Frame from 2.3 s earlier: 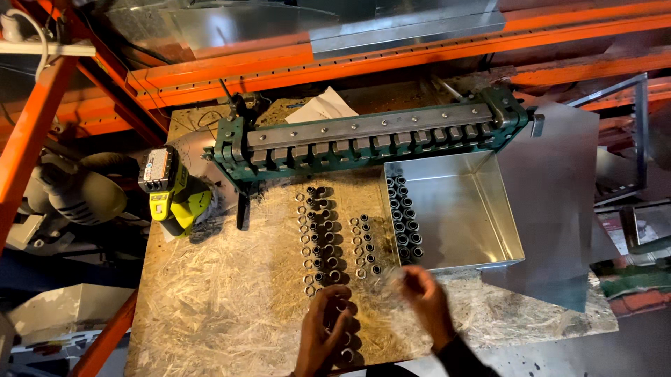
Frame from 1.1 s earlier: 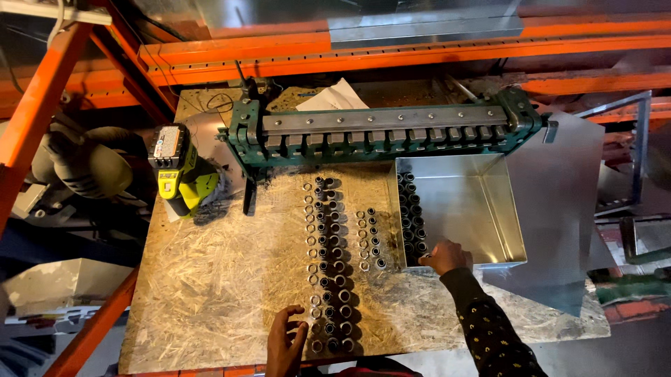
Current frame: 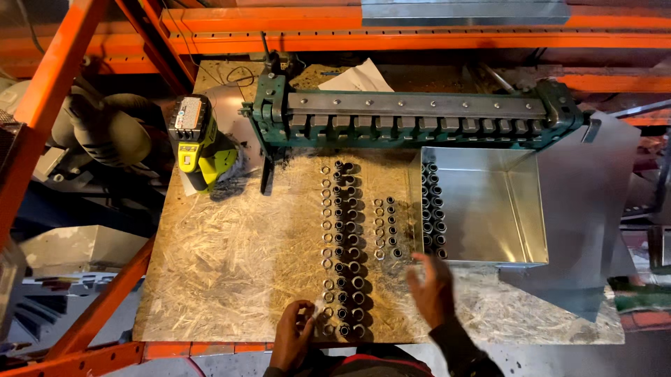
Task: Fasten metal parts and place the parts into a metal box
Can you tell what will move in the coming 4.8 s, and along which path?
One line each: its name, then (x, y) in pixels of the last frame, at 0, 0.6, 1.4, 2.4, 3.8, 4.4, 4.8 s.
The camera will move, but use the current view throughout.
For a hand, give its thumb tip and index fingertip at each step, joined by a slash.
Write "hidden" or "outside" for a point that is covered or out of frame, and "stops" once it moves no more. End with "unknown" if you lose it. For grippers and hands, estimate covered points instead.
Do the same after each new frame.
threaded metal fitting body: (344, 330) (344, 330) (344, 330) (341, 329) (334, 318) (332, 323) (330, 316)
thin metal locknut ring: (327, 330) (327, 330) hidden hidden (323, 317) stops
left hand: (311, 318)/(311, 305) (323, 328)/(324, 316) (332, 331)/(331, 324) (333, 335)/(334, 324) (321, 318)/(324, 309) (320, 322)/(323, 313) (318, 319)/(323, 306)
right hand: (409, 268)/(414, 256) (366, 309)/(366, 303) (348, 337)/(346, 323) (344, 339)/(343, 325) (330, 327)/(333, 311) (332, 332)/(330, 315) (330, 325)/(332, 311)

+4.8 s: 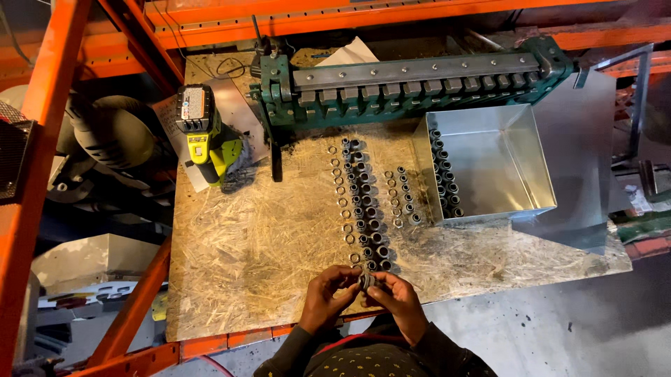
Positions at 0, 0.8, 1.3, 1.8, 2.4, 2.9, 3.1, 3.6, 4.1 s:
right hand: (368, 290)/(366, 278) (375, 280)/(367, 290) stops

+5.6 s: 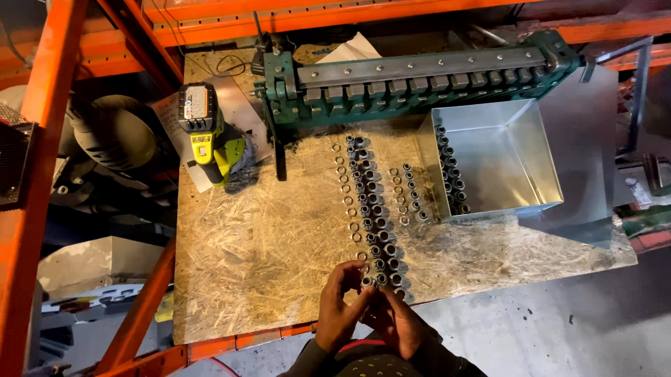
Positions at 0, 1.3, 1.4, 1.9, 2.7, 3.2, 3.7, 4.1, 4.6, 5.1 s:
threaded metal fitting body: (368, 283) (398, 272) (401, 268) (405, 261) (416, 261) (401, 273) (386, 274) (367, 277) (365, 280) (378, 281)
thin metal locknut ring: (367, 282) (404, 270) (407, 266) (414, 257) (425, 258) (408, 273) (382, 275) (362, 278) (360, 282) (373, 283)
metal compression cap nut: (399, 294) (399, 294) (399, 294) (399, 294) (399, 294) (399, 294) (399, 294) (399, 294) (394, 279) (394, 277)
left hand: (370, 285)/(365, 265) (397, 277)/(398, 246) (398, 277)/(403, 245) (410, 262)/(405, 236) (420, 263)/(415, 233) (409, 276)/(399, 247) (391, 283)/(388, 266) (365, 283)/(360, 269) (360, 286)/(358, 276) (373, 291)/(368, 274)
right hand: (380, 288)/(366, 284) (406, 272)/(384, 265) (409, 272)/(390, 268) (412, 264)/(393, 264) (425, 264)/(402, 268) (408, 273)/(393, 281) (397, 270)/(384, 280) (400, 287)/(398, 276) (400, 301)/(388, 290) (395, 288)/(391, 267)

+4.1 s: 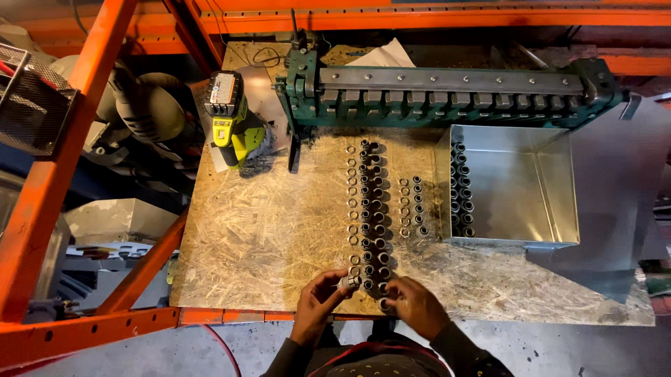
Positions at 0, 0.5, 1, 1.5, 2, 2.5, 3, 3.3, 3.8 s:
threaded metal fitting body: (351, 283) (350, 285) (362, 289) (361, 290) (364, 292) (365, 293) (364, 291) (368, 290) (366, 283)
thin metal locknut ring: (346, 283) (345, 286) (356, 290) (357, 290) (358, 292) (360, 294) (360, 291) (364, 291) (361, 284)
metal compression cap nut: (385, 305) (384, 291) (375, 287) (368, 292) (369, 292) (371, 293) (372, 292) (376, 289) (372, 282)
left hand: (347, 287)/(347, 274) (344, 290)/(345, 280) (354, 297)/(354, 280) (361, 299)/(359, 281) (365, 299)/(363, 282) (365, 301)/(365, 285) (366, 301)/(365, 282) (370, 302)/(367, 283) (366, 292)/(363, 277)
right hand: (386, 300)/(387, 288) (386, 313)/(377, 300) (375, 299)/(375, 277) (375, 302)/(368, 282) (376, 302)/(370, 283) (378, 303)/(370, 292) (375, 305)/(372, 282) (374, 292)/(379, 282) (376, 297)/(371, 266)

